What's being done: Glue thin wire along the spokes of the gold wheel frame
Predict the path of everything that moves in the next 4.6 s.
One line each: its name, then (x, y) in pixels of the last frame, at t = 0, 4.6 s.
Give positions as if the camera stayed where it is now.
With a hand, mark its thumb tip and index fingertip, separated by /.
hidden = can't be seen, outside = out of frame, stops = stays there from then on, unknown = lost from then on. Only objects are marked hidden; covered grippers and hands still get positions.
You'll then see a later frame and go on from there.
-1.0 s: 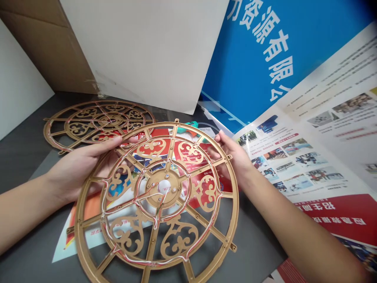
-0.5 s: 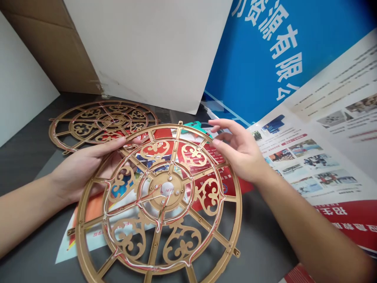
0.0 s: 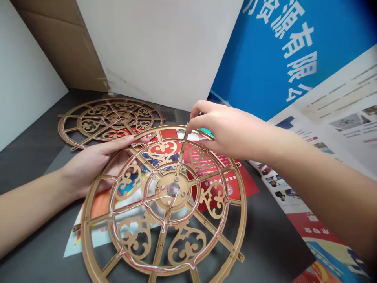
right hand: (201, 139)/(188, 137) (210, 149)/(211, 154)

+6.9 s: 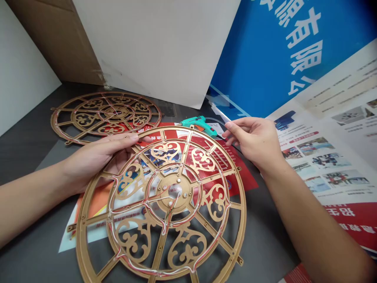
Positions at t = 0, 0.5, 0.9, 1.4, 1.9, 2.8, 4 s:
right hand: (223, 122)/(224, 129) (210, 135)/(209, 130) (208, 157)/(206, 153) (205, 157)/(210, 155) (216, 142)/(213, 144) (218, 133)/(216, 143) (212, 145)/(213, 155)

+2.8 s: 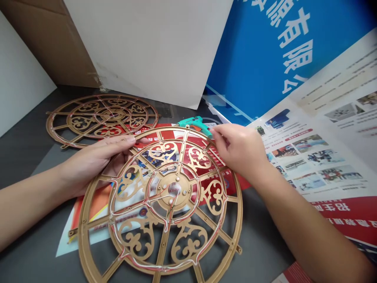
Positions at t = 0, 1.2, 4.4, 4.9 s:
gold wheel frame with red and white wires: (171, 192) (171, 199) (167, 207) (168, 208)
left hand: (134, 145)/(143, 143) (141, 146)/(142, 148) (139, 143)/(151, 140) (141, 147)/(148, 146)
right hand: (214, 133)/(213, 143) (209, 145)/(210, 155) (193, 142)/(177, 145) (212, 113)/(208, 122)

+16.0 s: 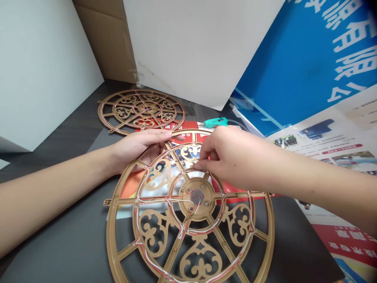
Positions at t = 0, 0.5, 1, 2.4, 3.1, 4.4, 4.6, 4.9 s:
left hand: (175, 136)/(186, 137) (173, 135)/(187, 132) (176, 136)/(184, 138) (176, 136)/(184, 137) (178, 135)/(191, 132) (179, 149)/(188, 136) stops
right hand: (198, 164)/(210, 173) (204, 160)/(211, 168) (225, 147)/(233, 158) (226, 144)/(234, 144) (197, 136)/(190, 121) (191, 123)/(181, 131) (190, 126)/(180, 140) (188, 129)/(184, 138)

